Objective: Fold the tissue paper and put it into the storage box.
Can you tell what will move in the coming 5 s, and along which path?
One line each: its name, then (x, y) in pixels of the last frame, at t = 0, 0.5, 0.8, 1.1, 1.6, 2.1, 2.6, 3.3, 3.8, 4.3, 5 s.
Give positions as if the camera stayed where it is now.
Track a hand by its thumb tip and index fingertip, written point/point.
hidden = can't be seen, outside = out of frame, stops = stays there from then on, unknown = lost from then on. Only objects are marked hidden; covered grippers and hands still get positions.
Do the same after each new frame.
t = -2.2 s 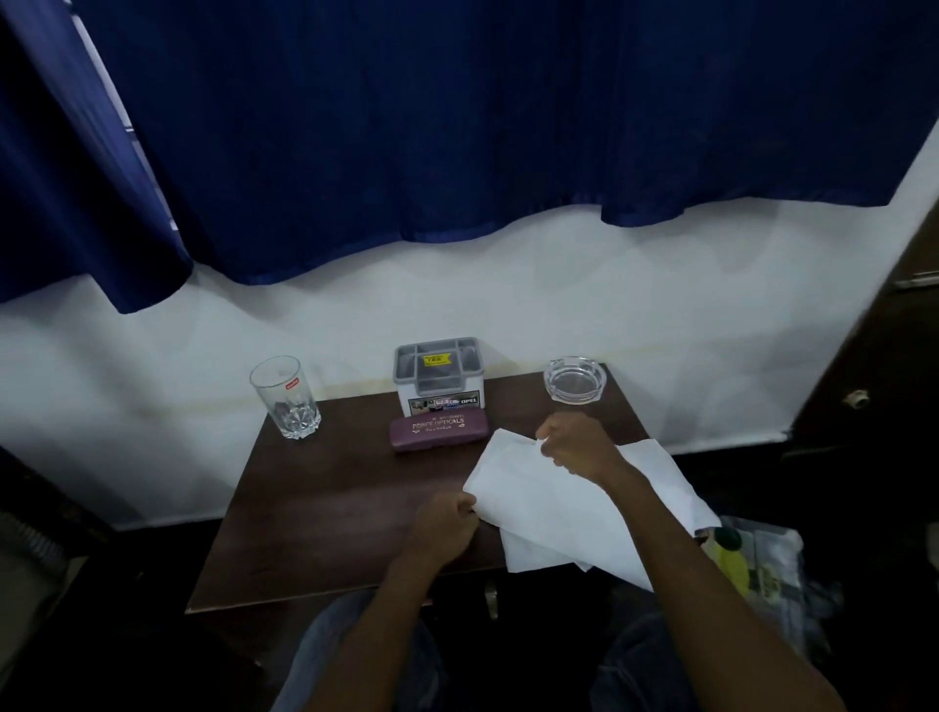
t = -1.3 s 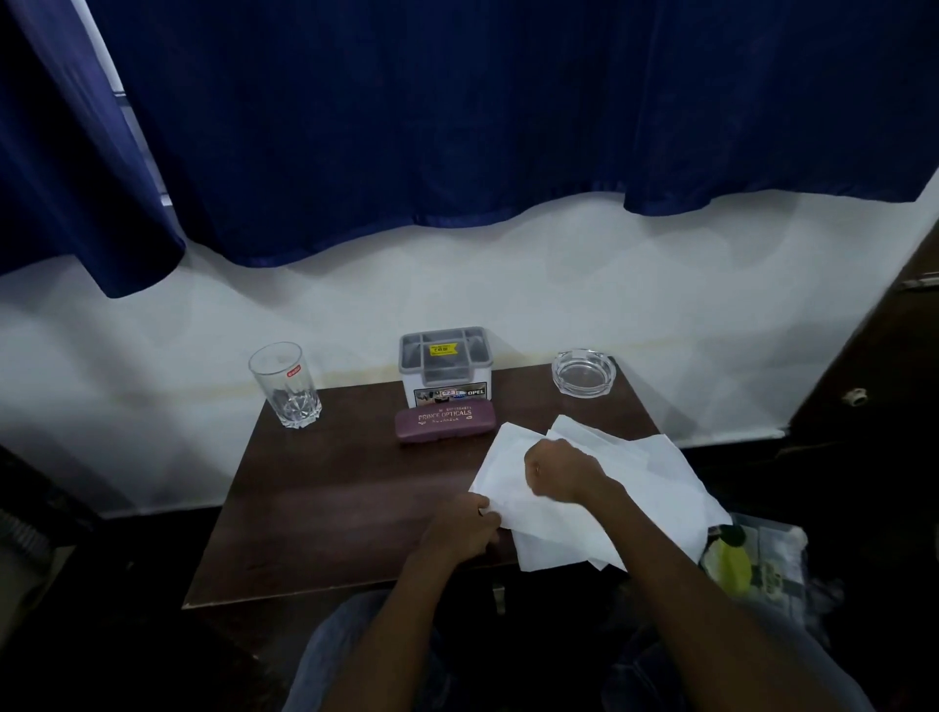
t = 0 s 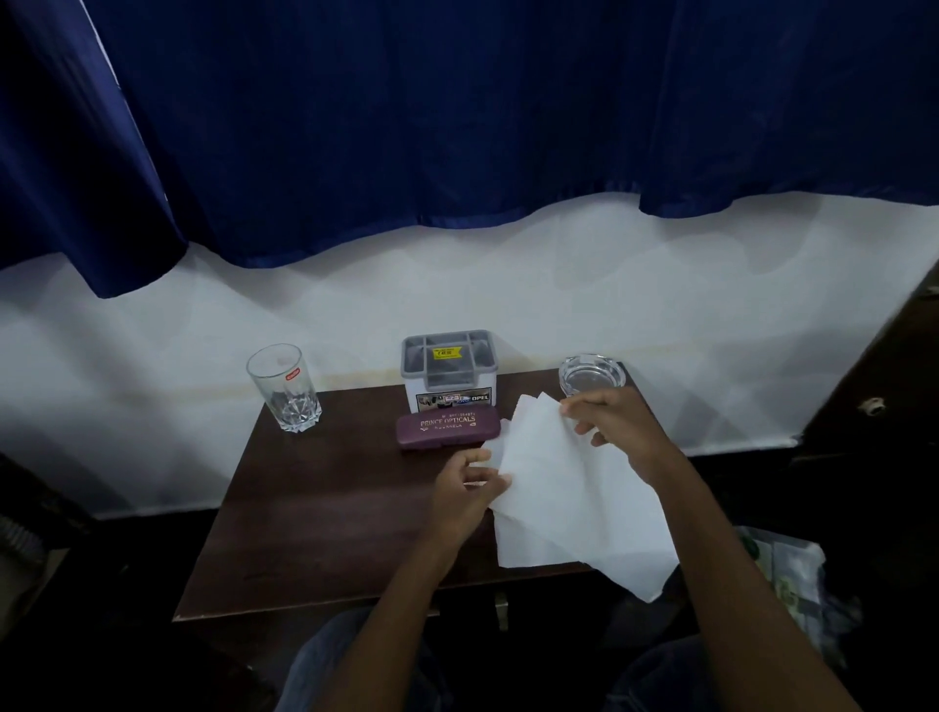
white tissue paper: (555, 470) (545, 457) (540, 456) (540, 454) (551, 485) (544, 443) (496, 410) (483, 451) (496, 440) (509, 445) (516, 443)
left hand: (507, 474)/(496, 458) (494, 459)/(482, 461) (488, 463)/(470, 439) (484, 458)/(473, 436) (489, 459)/(482, 438) (451, 479)/(451, 459) (550, 483)/(532, 436) (456, 432)/(468, 426) (427, 424)/(399, 405) (446, 428)/(443, 416) (442, 412)/(454, 419)
right hand: (562, 406)/(557, 407) (575, 394)/(567, 400) (585, 394)/(576, 403) (572, 391)/(573, 392) (493, 459)/(501, 454) (597, 383)/(603, 386) (501, 402)/(500, 404) (528, 387)/(522, 399) (530, 416)/(518, 368) (532, 399)/(531, 382) (542, 381)/(543, 376)

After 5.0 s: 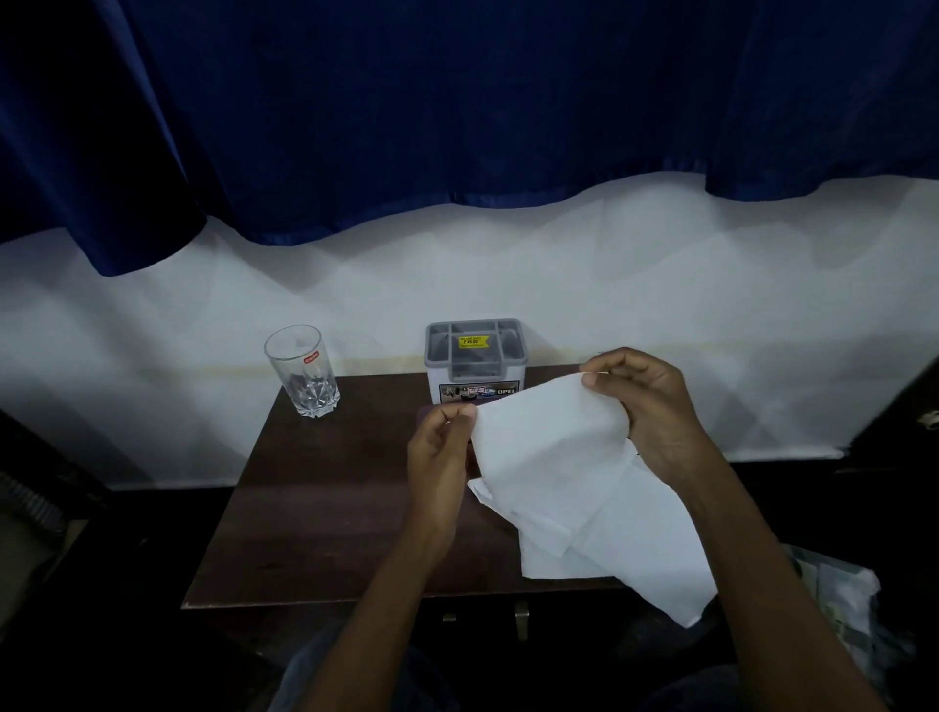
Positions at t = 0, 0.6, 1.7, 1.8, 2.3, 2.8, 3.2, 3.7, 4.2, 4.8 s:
white tissue paper: (550, 448) (548, 463) (528, 449) (527, 446) (536, 441) (522, 466) (545, 449) (526, 440) (514, 393) (533, 321)
left hand: (469, 408)/(482, 417) (514, 459)/(521, 428) (462, 444)/(468, 431) (460, 443)/(469, 433) (471, 431)/(473, 417) (472, 434)/(469, 419) (519, 469)/(509, 447) (489, 428)/(491, 421) (436, 406)/(444, 403) (450, 417)/(461, 413)
right hand: (582, 380)/(585, 375) (589, 374)/(572, 391) (574, 406)/(565, 400) (577, 407)/(567, 402) (588, 390)/(575, 380) (560, 449)/(549, 440) (565, 417)/(562, 398) (556, 427)/(545, 415) (549, 393)/(544, 375) (562, 302)/(561, 295)

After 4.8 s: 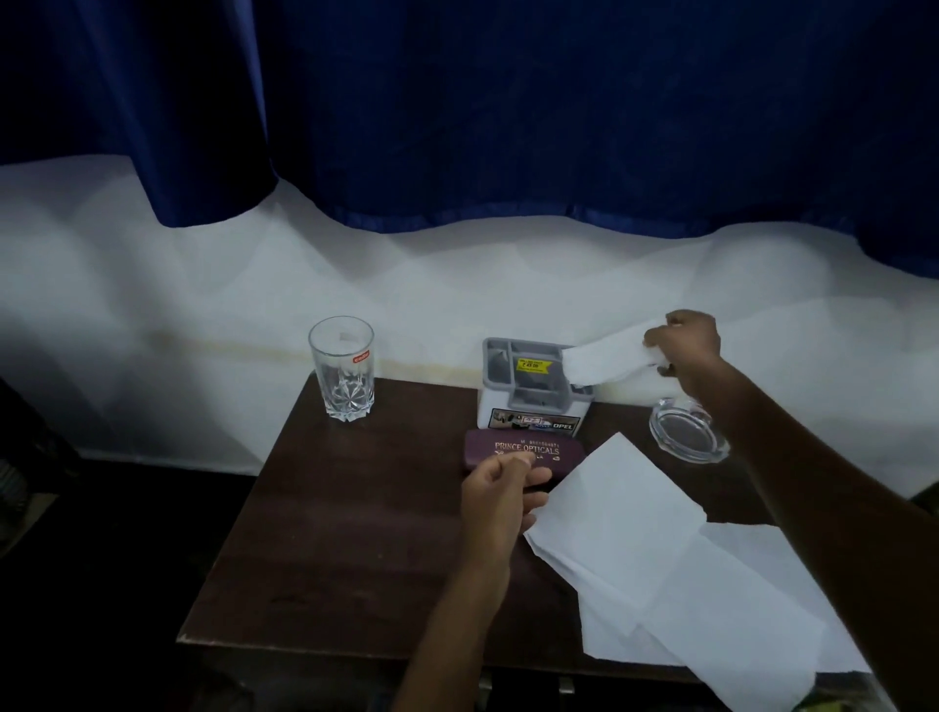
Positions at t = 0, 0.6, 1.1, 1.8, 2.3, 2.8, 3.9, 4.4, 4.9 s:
white tissue paper: (613, 357) (593, 364) (603, 368) stops
white tissue paper: (619, 526) (619, 526) (619, 526) (638, 500) (580, 503) (579, 489) (607, 486) (550, 503) (564, 513)
left hand: (526, 456)/(539, 453) (533, 463)/(549, 464) (543, 481)/(558, 481) (550, 488)/(557, 480) (529, 433)/(617, 462) (522, 424)/(598, 439) (535, 478)/(529, 470) (542, 462)/(563, 463) (564, 460)/(590, 470)
right hand: (646, 341)/(644, 332) (599, 353)/(608, 322) (687, 473)/(681, 467) (704, 452)/(708, 458) (665, 449)/(624, 470) (643, 445)/(616, 458) (686, 432)/(695, 442) (560, 480)/(556, 457) (587, 451)/(583, 443)

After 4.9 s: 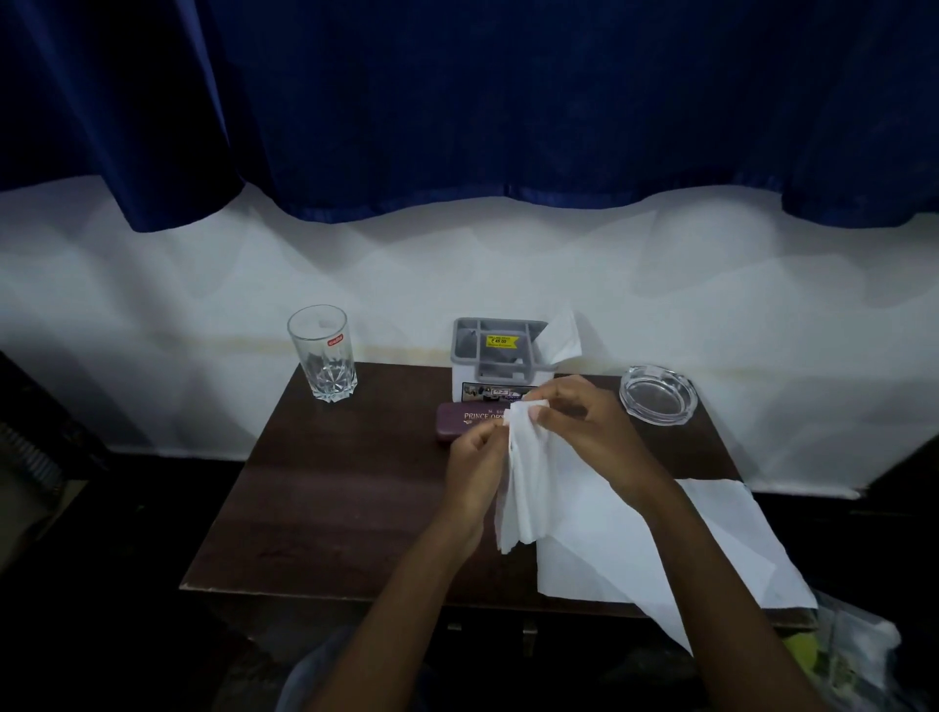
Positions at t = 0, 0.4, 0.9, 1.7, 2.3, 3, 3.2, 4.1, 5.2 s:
white tissue paper: (524, 473) (520, 470) (522, 469) (571, 442) (559, 447) (560, 429) (561, 444) (553, 419) (522, 397)
left hand: (510, 420)/(529, 426) (503, 412)/(521, 414) (524, 413)/(535, 420) (519, 424)/(519, 405) (481, 414)/(493, 401) (531, 443)/(527, 416) (515, 441)/(513, 431) (531, 425)/(512, 411) (482, 399)/(486, 406)
right hand: (529, 411)/(521, 402) (535, 415)/(543, 417) (537, 420)/(535, 399) (595, 388)/(611, 398) (600, 402)/(597, 386) (607, 411)/(595, 385) (604, 415)/(596, 409) (585, 419)/(588, 388) (577, 403)/(594, 398)

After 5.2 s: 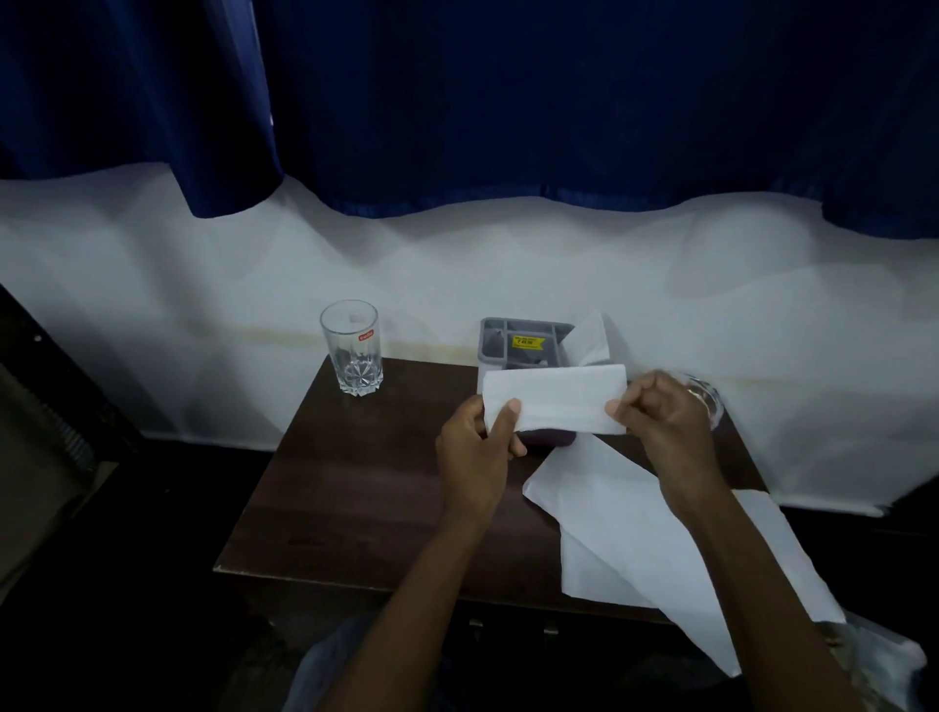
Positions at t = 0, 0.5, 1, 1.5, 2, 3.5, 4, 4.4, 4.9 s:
white tissue paper: (555, 399) (527, 310) (517, 315) (496, 331) (484, 324) stops
white tissue paper: (638, 536) (638, 536) (638, 536) (638, 536) (638, 536) (638, 536) (653, 546) (649, 519) (613, 463)
left hand: (516, 399)/(520, 407) (442, 395)/(459, 393) (460, 413)/(476, 397) (474, 409)/(488, 400) (481, 412)/(492, 402) (536, 491)/(551, 481) (563, 477)/(582, 461) (554, 456)/(569, 443) (532, 429)/(545, 440)
right hand: (609, 407)/(628, 403) (579, 314)/(568, 291) (557, 287)/(544, 275) (510, 315)/(500, 300) (471, 313)/(466, 292) (690, 471)/(681, 476) (669, 492)/(664, 486) (679, 465)/(685, 462) (657, 396)/(671, 400)

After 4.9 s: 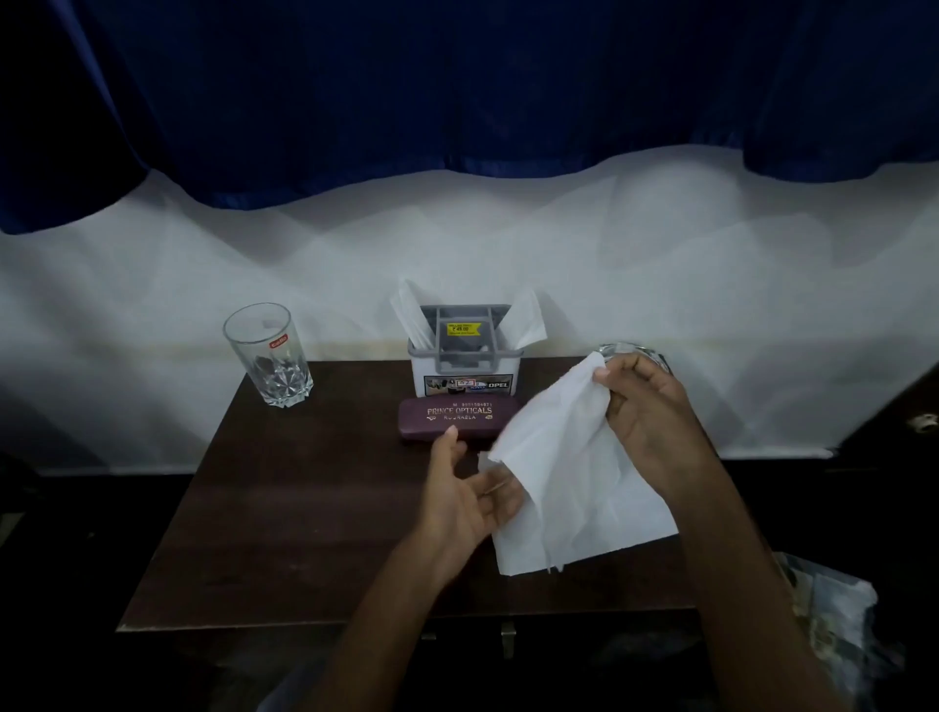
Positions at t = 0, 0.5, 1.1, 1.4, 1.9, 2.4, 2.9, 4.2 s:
white tissue paper: (558, 448) (525, 472) (512, 467) (519, 461) (526, 447) (534, 463) (530, 480) (513, 422)
left hand: (465, 424)/(482, 433) (481, 443)/(475, 416) (467, 431)/(469, 423) (466, 425)/(468, 419) (459, 413)/(461, 417) (445, 394)/(454, 409) (465, 398)/(517, 416) (473, 439)/(469, 430)
right hand: (591, 375)/(603, 377) (558, 391)/(569, 389) (553, 412)/(545, 391) (559, 400)/(555, 382) (581, 388)/(572, 381) (579, 379)/(576, 386) (518, 387)/(514, 394) (570, 411)/(568, 398)

